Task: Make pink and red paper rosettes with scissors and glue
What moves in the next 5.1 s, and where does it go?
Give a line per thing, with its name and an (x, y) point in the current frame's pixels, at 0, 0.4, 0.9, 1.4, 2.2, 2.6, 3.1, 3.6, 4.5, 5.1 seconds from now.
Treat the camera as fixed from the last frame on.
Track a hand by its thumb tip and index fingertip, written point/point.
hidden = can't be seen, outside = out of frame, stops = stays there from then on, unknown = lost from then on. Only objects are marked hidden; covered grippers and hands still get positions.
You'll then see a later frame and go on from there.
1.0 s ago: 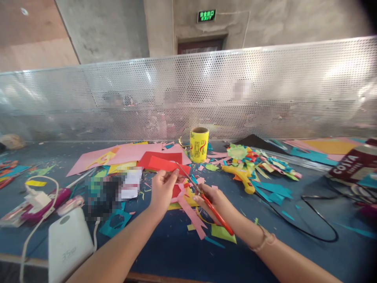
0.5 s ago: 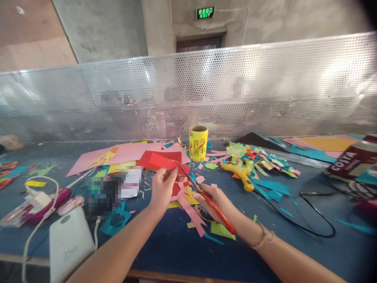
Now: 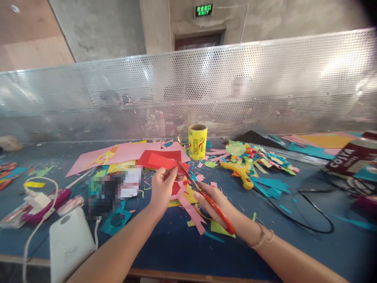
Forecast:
red paper strip with notched end: (166, 163) (165, 163) (156, 158) (167, 157) (174, 159) (176, 158) (178, 156) stops
left hand: (177, 167)/(176, 173) (178, 168)/(177, 174) (164, 161)/(162, 168) (172, 163)/(165, 161) (177, 168)/(176, 169) (178, 171)/(180, 165) (180, 174)/(179, 160) stops
right hand: (193, 192)/(196, 198) (191, 193)/(198, 199) (194, 196)/(199, 199) (197, 193)/(201, 199) (197, 194)/(203, 202) (197, 194)/(204, 201) (195, 195)/(208, 200) stops

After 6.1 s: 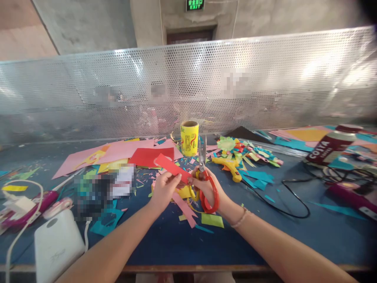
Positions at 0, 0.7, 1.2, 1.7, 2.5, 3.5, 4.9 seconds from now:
red and yellow handled scissors: (203, 175) (204, 173) (202, 174) (204, 174) (194, 183) (193, 183) (195, 187)
red paper strip with notched end: (172, 167) (173, 167) (175, 170) (149, 158) (158, 162) stops
left hand: (184, 174)/(183, 179) (182, 173)/(181, 180) (179, 176)/(178, 184) (164, 163)/(164, 170) (174, 168)/(174, 169) (174, 168)/(174, 176) (174, 169)/(172, 172)
right hand: (186, 176)/(195, 174) (188, 179)/(196, 175) (186, 182)/(195, 176) (190, 180)/(195, 175) (186, 186)/(187, 186) (186, 187)/(186, 190) (186, 190)/(193, 193)

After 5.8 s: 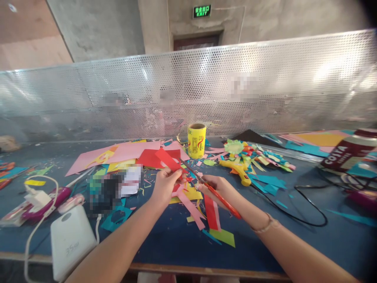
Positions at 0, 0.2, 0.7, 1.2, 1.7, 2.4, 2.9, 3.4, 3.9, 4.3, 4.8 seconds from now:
red and yellow handled scissors: (206, 185) (212, 175) (209, 185) (211, 180) (220, 165) (214, 169) (204, 186) (203, 184) (205, 182) (206, 180) (215, 169)
red paper strip with notched end: (169, 161) (174, 163) (187, 176) (191, 187) (190, 181) (188, 173) (189, 172) (188, 173) (192, 178) (194, 178) (179, 169)
plain red paper strip: (211, 213) (211, 213) (211, 213) (211, 205) (211, 186) (204, 194) (191, 207) stops
left hand: (183, 169)/(182, 173) (185, 172)/(185, 177) (190, 192)/(193, 188) (192, 203)/(194, 196) unknown
right hand: (196, 185)/(206, 191) (203, 176)/(209, 178) (205, 195)/(207, 181) (215, 185)/(207, 177) (214, 172)/(216, 163) (206, 173)/(209, 168) (197, 187)/(197, 189) (195, 184)/(203, 192) (198, 180)/(199, 188) (199, 179)/(201, 189) (207, 168)/(209, 175)

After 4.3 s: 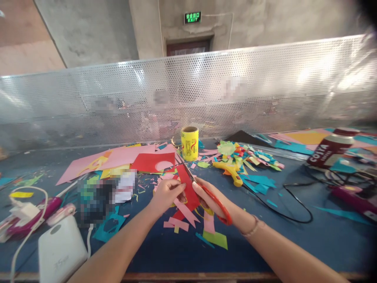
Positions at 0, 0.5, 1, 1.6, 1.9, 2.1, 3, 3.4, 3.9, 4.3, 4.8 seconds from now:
red and yellow handled scissors: (197, 184) (207, 172) (193, 178) (183, 187) (183, 187) (184, 187) (182, 191) (183, 189) (184, 187) (183, 185) (183, 183)
red paper strip with notched end: (186, 182) (172, 173) (166, 169) (162, 166) (166, 169) (165, 169) (164, 170) (168, 173) (171, 177) (170, 179) (175, 187)
left hand: (186, 184)/(184, 197) (174, 174)/(171, 181) (167, 168)/(164, 172) (164, 167)/(161, 170) (167, 170)/(164, 173) (167, 171)/(163, 174) (166, 169)/(163, 173) (169, 173)/(166, 178) (172, 177)/(170, 183) (174, 178)/(169, 183) (179, 184)/(174, 187)
right hand: (190, 183)/(193, 193) (199, 171)/(201, 178) (184, 180)/(188, 180) (172, 187)/(179, 186) (174, 185)/(180, 188) (173, 185)/(182, 189) (172, 185)/(181, 194) (174, 183)/(182, 194) stops

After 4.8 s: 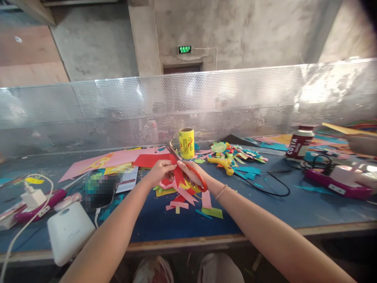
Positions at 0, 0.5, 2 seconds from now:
red and yellow handled scissors: (183, 163) (187, 160) (194, 174)
red paper strip with notched end: (176, 170) (174, 162) (169, 165)
left hand: (180, 165)/(175, 171) (176, 163)/(172, 164) (169, 165)/(168, 161)

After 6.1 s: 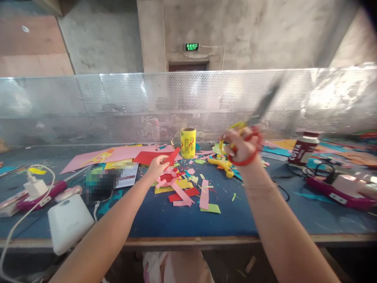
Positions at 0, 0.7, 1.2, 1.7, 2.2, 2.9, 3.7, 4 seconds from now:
red and yellow handled scissors: (250, 127) hidden hidden (239, 108) (194, 149) (190, 159) (183, 162) (180, 166)
red paper strip with notched end: (172, 156) (175, 155) (174, 154) (171, 156) (177, 160) (175, 152) (166, 149) (165, 150)
left hand: (170, 163)/(172, 158) (171, 161)/(173, 156) (171, 161)/(173, 156) (171, 162)/(171, 159) (173, 167)/(175, 160) (181, 163)/(181, 161) (169, 153)/(166, 154) (167, 153)/(164, 155)

